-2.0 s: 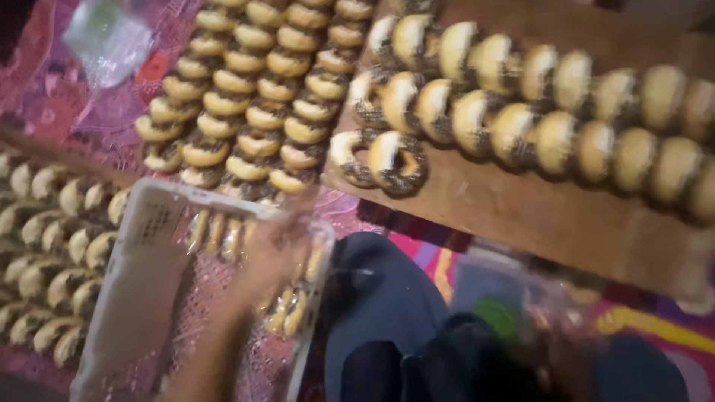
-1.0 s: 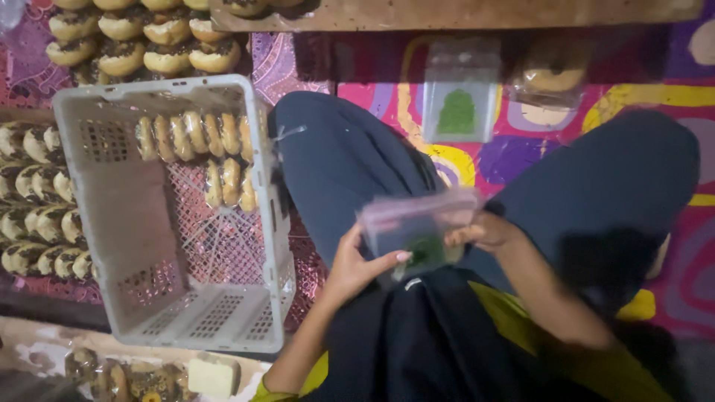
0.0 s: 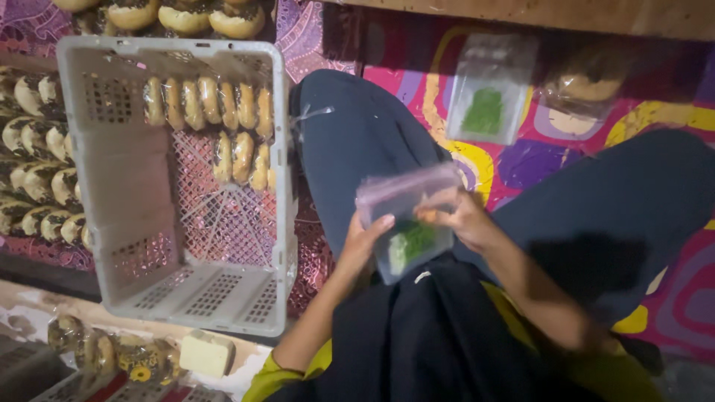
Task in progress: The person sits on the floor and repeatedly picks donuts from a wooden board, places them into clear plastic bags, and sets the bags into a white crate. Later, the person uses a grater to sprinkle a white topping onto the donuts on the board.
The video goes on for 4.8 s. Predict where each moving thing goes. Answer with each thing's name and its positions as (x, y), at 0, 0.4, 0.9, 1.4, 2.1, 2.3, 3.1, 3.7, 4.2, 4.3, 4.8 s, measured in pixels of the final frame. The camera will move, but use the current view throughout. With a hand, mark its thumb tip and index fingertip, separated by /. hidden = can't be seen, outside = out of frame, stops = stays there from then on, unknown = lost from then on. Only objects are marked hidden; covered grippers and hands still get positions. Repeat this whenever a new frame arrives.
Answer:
stack of clear plastic bags: (409, 221) (382, 181) (377, 181) (462, 125) (496, 104) stops
chocolate sprinkle donut: outside outside outside outside outside outside outside outside (519, 109) (515, 113) (508, 111)
clear plastic bag with green logo: hidden hidden hidden hidden hidden (478, 107) (302, 104) (400, 71) (479, 88) (477, 84) (494, 103)
left hand: (392, 220)/(383, 198) (369, 204)/(372, 208) (363, 204)/(367, 208) (429, 153)/(429, 150) (454, 130)/(457, 82) (445, 99)/(439, 59) (264, 84)/(284, 57) (355, 42)/(388, 25) (443, 73)/(464, 52) (437, 74)/(466, 54) (472, 97)/(491, 78)
right hand: (425, 217)/(419, 200) (376, 178)/(375, 142) (365, 193)/(369, 165) (477, 141)/(473, 126) (464, 100)/(469, 99) (472, 108)/(476, 101) (381, 19)/outside (491, 27)/outside (487, 153)/(659, 76) (485, 156)/(657, 87) (487, 152)/(649, 68)

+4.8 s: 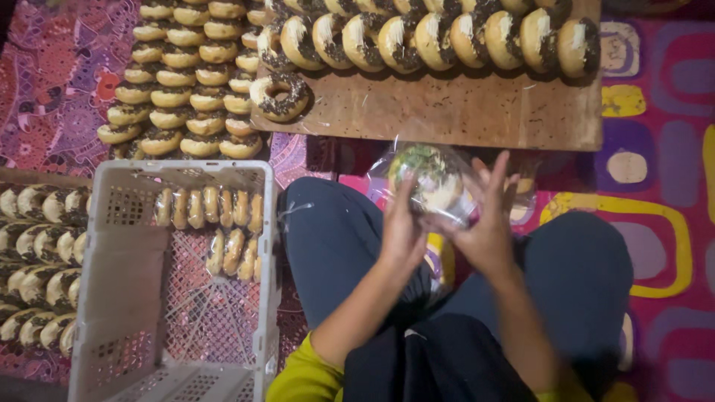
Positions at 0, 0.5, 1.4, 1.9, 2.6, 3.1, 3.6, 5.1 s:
chocolate sprinkle donut: (428, 181) (439, 214) (435, 313) (342, 215) (391, 224) (521, 194) (343, 252) (214, 245)
pair of bagged donuts: (507, 176) (507, 176) (507, 176) (507, 176) (507, 176) (523, 197) (316, 225) (191, 244)
clear plastic bag with green logo: (425, 181) (438, 209) (433, 316) (341, 215) (391, 223) (521, 194) (343, 252) (214, 245)
left hand: (410, 179)/(422, 167) (434, 226)/(420, 188) (430, 289)/(446, 284) (315, 227)/(314, 222) (370, 233)/(372, 229) (516, 181)/(493, 188) (331, 261)/(267, 209) (427, 211)/(422, 177)
right hand: (426, 214)/(505, 152) (465, 193)/(463, 179) (452, 299)/(430, 253) (371, 202)/(365, 200) (418, 228)/(421, 212) (533, 180)/(528, 180) (487, 250)/(475, 224) (432, 203)/(440, 193)

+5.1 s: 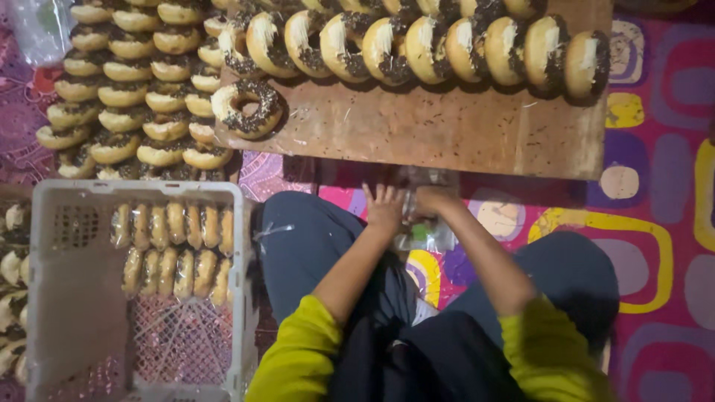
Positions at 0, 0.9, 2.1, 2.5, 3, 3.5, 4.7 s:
chocolate sprinkle donut: (587, 65) (589, 110) (431, 218) (451, 273) (407, 297) (398, 288) (504, 205)
clear plastic bag with green logo: (425, 212) (369, 217) (422, 206) (451, 267) (407, 293) (399, 296) (504, 205)
left hand: (406, 223)/(400, 187) (344, 201)/(367, 194) (423, 211)/(440, 202) (430, 252)/(441, 242) (395, 297)/(409, 289) (362, 272)/(391, 250) (413, 230)/(408, 193)
right hand: (411, 217)/(419, 204) (556, 121)/(651, 89) (445, 261)/(516, 216) (484, 253)/(480, 242) (544, 265)/(558, 237) (401, 297)/(393, 264) (500, 195)/(518, 185)

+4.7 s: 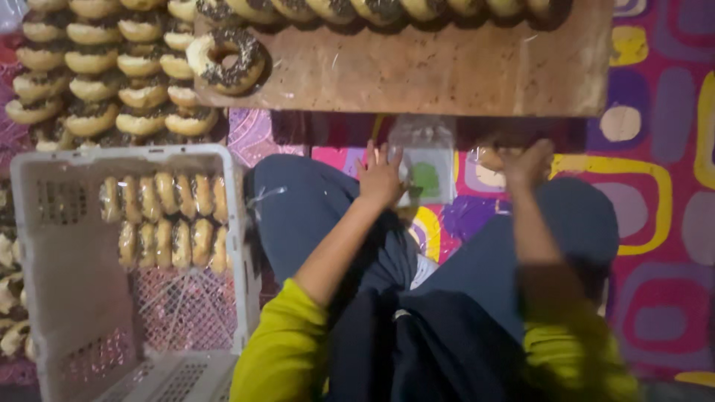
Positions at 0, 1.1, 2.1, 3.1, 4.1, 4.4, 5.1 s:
chocolate sprinkle donut: (547, 7) outside (472, 202) (418, 180) (389, 274) (401, 312) (304, 216)
clear plastic bag with green logo: hidden (361, 166) (386, 165) (412, 172) (390, 272) (403, 317) (305, 218)
left hand: (408, 187)/(401, 149) (332, 150)/(355, 145) (347, 137)/(368, 130) (401, 172)/(424, 158) (362, 240)/(379, 232) (403, 287)/(409, 285) (291, 245)/(287, 245)
right hand: (496, 148)/(515, 137) (534, 1)/outside (449, 217)/(573, 153) (432, 202)/(503, 146) (538, 199)/(552, 169) (440, 278)/(428, 218) (352, 210)/(349, 207)

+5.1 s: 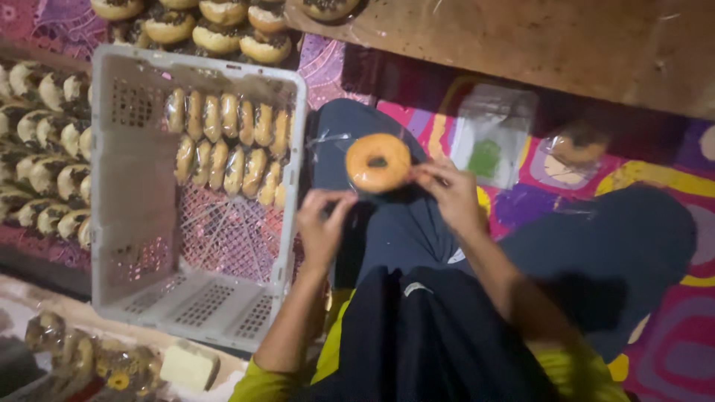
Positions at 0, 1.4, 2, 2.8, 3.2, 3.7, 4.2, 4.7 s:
chocolate sprinkle donut: (378, 163) (597, 141) stops
chocolate sprinkle donut: outside outside outside outside (608, 147) (534, 145) (530, 199) (520, 264)
clear plastic bag with green logo: (378, 165) (597, 142) stops
clear plastic bag with green logo: hidden hidden (435, 113) (438, 132) (474, 134) (518, 138) (526, 194) (530, 259)
left hand: (349, 193)/(346, 192) (456, 165)/(458, 120) (410, 99)/(437, 100) (410, 115)/(437, 111) (436, 102)/(466, 97) (511, 142)/(523, 132) (515, 200)/(511, 152) (496, 226)/(505, 223)
right hand: (419, 171)/(415, 167) (460, 139)/(472, 134) (663, 44)/(682, 22) (573, 92)/(712, 97) (572, 167)/(705, 158) (501, 183)/(612, 129) (557, 173)/(562, 159) (622, 194)/(637, 191)

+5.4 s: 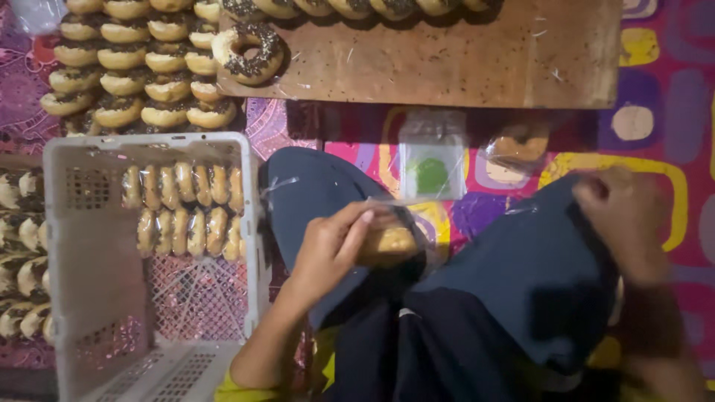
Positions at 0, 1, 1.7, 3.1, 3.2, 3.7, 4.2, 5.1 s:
chocolate sprinkle donut: hidden hidden hidden (251, 236) (164, 285) (221, 285) (135, 305) (137, 232)
chocolate sprinkle donut: (518, 145) (518, 145) (518, 145) (273, 248) (186, 293) (239, 284) stops
chocolate sprinkle donut: (388, 242) (425, 264) (313, 189) (301, 258) (216, 297) (258, 283) stops
clear plastic bag with green logo: hidden hidden hidden (251, 236) (164, 285) (221, 285) (135, 305) (137, 232)
clear plastic bag with green logo: (518, 145) (518, 145) (518, 145) (273, 248) (187, 293) (239, 284) stops
clear plastic bag with green logo: (391, 239) (417, 267) (313, 191) (304, 255) (219, 294) (258, 283) stops
left hand: (381, 214)/(394, 204) (404, 239)/(427, 232) (286, 215)/(287, 218) (313, 275)/(289, 246) (246, 302)/(161, 291) (248, 286)/(199, 282) (136, 307)/(133, 295) (125, 252)/(117, 254)
right hand: (560, 179)/(565, 177) (426, 283)/(413, 250) (350, 191)/(348, 191) (508, 159)/(501, 146) (514, 149)/(507, 139) (520, 134)/(510, 131) (522, 132)/(511, 130) (531, 131)/(521, 131)

